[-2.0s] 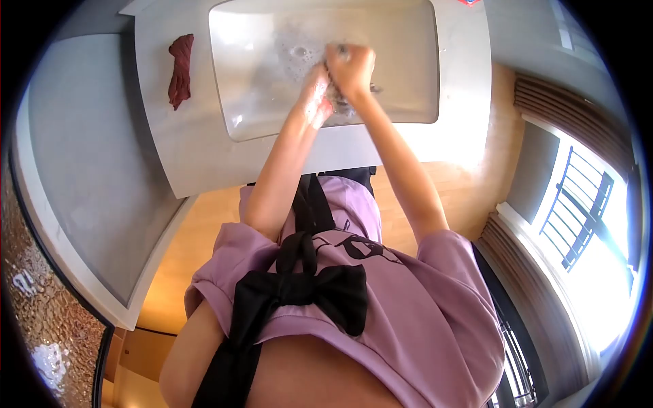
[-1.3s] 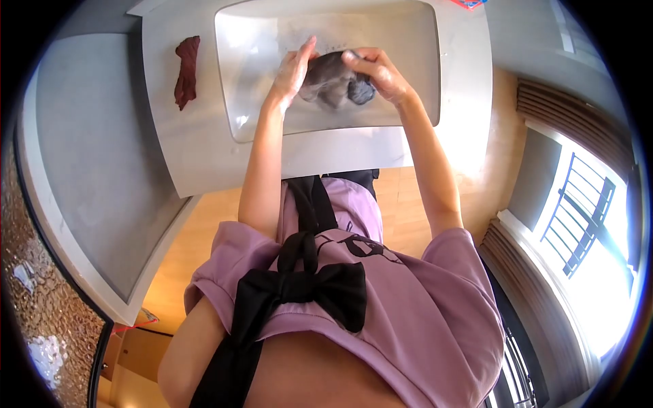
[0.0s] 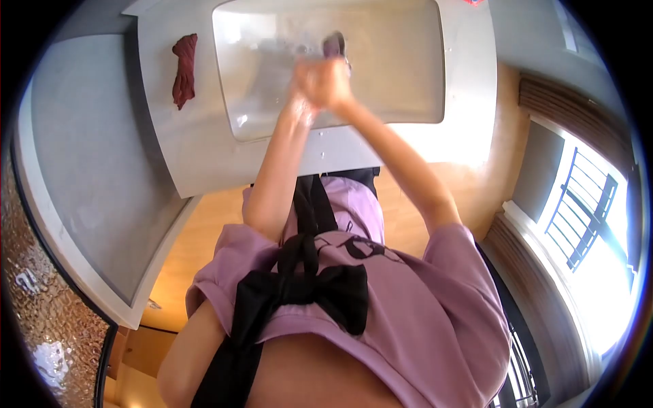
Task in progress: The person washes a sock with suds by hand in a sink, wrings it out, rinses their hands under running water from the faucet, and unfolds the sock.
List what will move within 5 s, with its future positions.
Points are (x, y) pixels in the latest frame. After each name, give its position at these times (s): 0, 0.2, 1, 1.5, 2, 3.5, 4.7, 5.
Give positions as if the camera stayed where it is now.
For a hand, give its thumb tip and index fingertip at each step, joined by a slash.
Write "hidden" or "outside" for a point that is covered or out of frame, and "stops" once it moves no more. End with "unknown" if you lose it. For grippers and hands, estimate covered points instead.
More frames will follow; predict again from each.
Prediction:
dark gray sock: (335, 51) (352, 67) (338, 76) (341, 71) (363, 49) (327, 75) (339, 75) (352, 66)
left hand: (314, 57)/(334, 58) (308, 53)/(329, 55) (329, 45)/(341, 52) (329, 41)/(337, 61) (341, 64)/(339, 63) (320, 50)/(333, 58) (329, 61)/(329, 61) (330, 75)/(325, 72)
right hand: (306, 59)/(314, 65) (297, 66)/(312, 76) (342, 33)/(346, 51) (348, 51)/(342, 64) (407, 19)/(386, 23) (320, 37)/(326, 43) (331, 79)/(341, 68) (373, 55)/(367, 51)

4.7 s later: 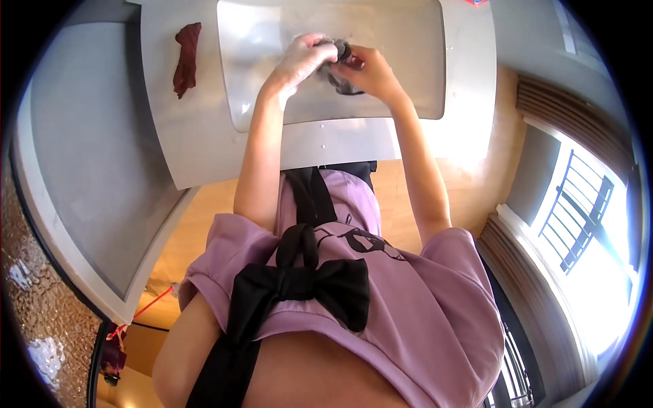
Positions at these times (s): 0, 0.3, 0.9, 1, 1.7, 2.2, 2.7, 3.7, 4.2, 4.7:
dark gray sock: (343, 67) (356, 59) (335, 72) (329, 77) (330, 80) (349, 65) (349, 43) (334, 78) (341, 58) (336, 62)
left hand: (334, 52)/(334, 53) (334, 66)/(329, 65) (319, 50)/(335, 54) (312, 53)/(331, 62) (321, 48)/(336, 50) (342, 64)/(335, 38) (304, 32)/(325, 36) (328, 50)/(341, 54) (328, 50)/(342, 52) (334, 41)/(335, 52)
right hand: (335, 71)/(344, 61) (378, 48)/(372, 44) (335, 40)/(337, 48) (308, 65)/(316, 68) (303, 52)/(311, 57) (356, 44)/(343, 46) (399, 7)/(387, 13) (333, 33)/(332, 37) (312, 68)/(319, 74) (335, 78)/(337, 67)

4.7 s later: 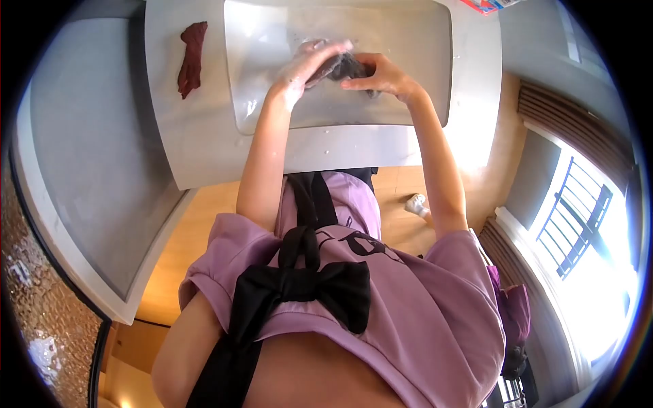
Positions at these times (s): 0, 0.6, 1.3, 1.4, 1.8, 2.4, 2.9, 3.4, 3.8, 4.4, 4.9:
dark gray sock: (345, 68) (345, 61) (335, 80) (334, 82) (362, 73) (345, 82) (352, 68) (347, 60) (363, 45) (333, 59) (318, 62)
left hand: (344, 48)/(344, 58) (311, 43)/(328, 50) (323, 52)/(346, 55) (319, 52)/(342, 54) (320, 54)/(350, 59) (333, 53)/(352, 60) (345, 44)/(343, 48) (347, 68)/(343, 49) (348, 58)/(348, 53) (298, 38)/(321, 41) (307, 49)/(323, 53)
right hand: (343, 85)/(345, 73) (383, 31)/(373, 49) (329, 38)/(335, 45) (325, 45)/(330, 50) (311, 67)/(321, 68) (330, 39)/(341, 47) (364, 32)/(366, 39) (339, 62)/(348, 65) (377, 28)/(362, 29) (364, 23)/(358, 30) (304, 68)/(314, 73)

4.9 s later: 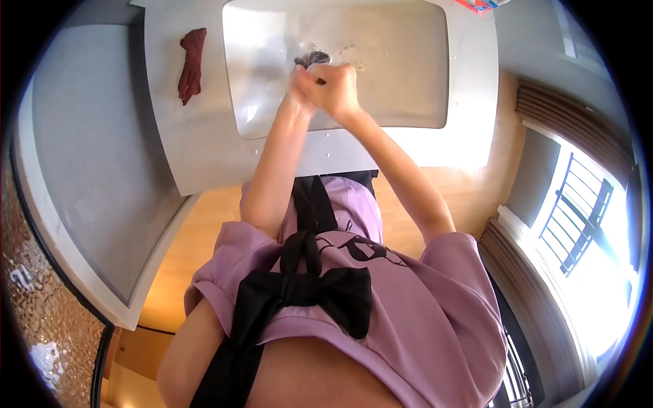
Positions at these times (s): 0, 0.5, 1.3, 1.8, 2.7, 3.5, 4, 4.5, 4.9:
dark gray sock: (316, 65) (343, 84) (340, 82) (339, 77) (340, 74) (372, 55) (361, 58) (367, 80) (347, 61)
left hand: (306, 53)/(321, 56) (335, 58)/(350, 63) (320, 45)/(315, 67) (318, 59)/(327, 66) (327, 52)/(340, 53) (345, 63)/(339, 71) (339, 39)/(353, 42) (348, 51)/(362, 47) (325, 54)/(347, 51)
right hand: (303, 72)/(313, 77) (337, 45)/(342, 53) (343, 84)/(343, 86) (314, 84)/(327, 95) (341, 37)/(345, 49) (411, 20)/(395, 28) (335, 78)/(350, 79) (345, 43)/(357, 50) (333, 75)/(347, 80)

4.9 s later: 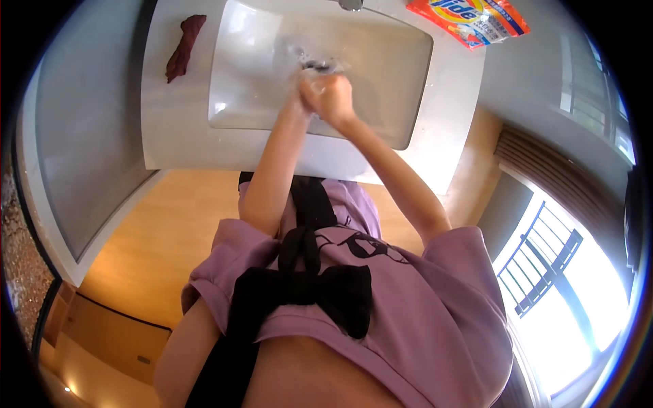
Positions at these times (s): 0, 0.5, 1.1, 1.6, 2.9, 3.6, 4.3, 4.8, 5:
dark gray sock: (320, 69) (326, 90) (348, 82) (306, 74) (326, 85) (340, 71) (310, 83) (322, 103) (315, 78)
left hand: (302, 60)/(324, 60) (311, 57)/(328, 59) (330, 101)/(322, 91) (293, 61)/(318, 65) (322, 55)/(330, 59) (307, 62)/(313, 54) (298, 69)/(311, 63) (310, 66)/(326, 67) (301, 67)/(323, 76)
right hand: (303, 80)/(316, 87) (318, 57)/(326, 65) (358, 66)/(359, 54) (286, 95)/(305, 83) (334, 49)/(334, 70) (379, 36)/(381, 31) (277, 77)/(291, 86) (311, 51)/(317, 52) (286, 88)/(296, 82)

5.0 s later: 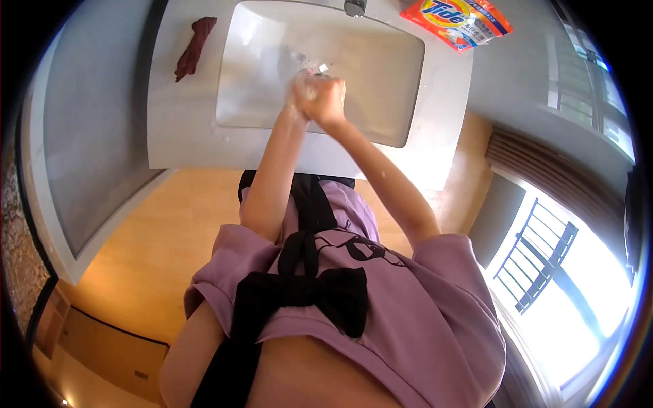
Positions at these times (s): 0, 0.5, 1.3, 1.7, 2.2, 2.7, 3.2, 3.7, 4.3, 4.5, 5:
dark gray sock: (321, 79) (330, 100) (350, 91) (342, 77) (317, 95) (324, 81) (327, 94) (338, 85) (330, 84) (335, 84) (315, 92)
left hand: (309, 68)/(329, 77) (320, 71)/(334, 76) (334, 80)/(343, 53) (330, 88)/(329, 83) (303, 57)/(323, 64) (311, 65)/(328, 68) (314, 68)/(335, 70) (339, 66)/(342, 68) (340, 80)/(326, 83) (337, 93)/(329, 91) (303, 67)/(308, 86)
right hand: (295, 86)/(304, 82) (326, 63)/(332, 69) (343, 88)/(343, 79) (356, 76)/(356, 77) (314, 57)/(322, 75) (301, 72)/(311, 80) (320, 57)/(321, 63) (348, 63)/(359, 74) (330, 92)/(343, 94) (346, 61)/(352, 74) (293, 101)/(307, 105)

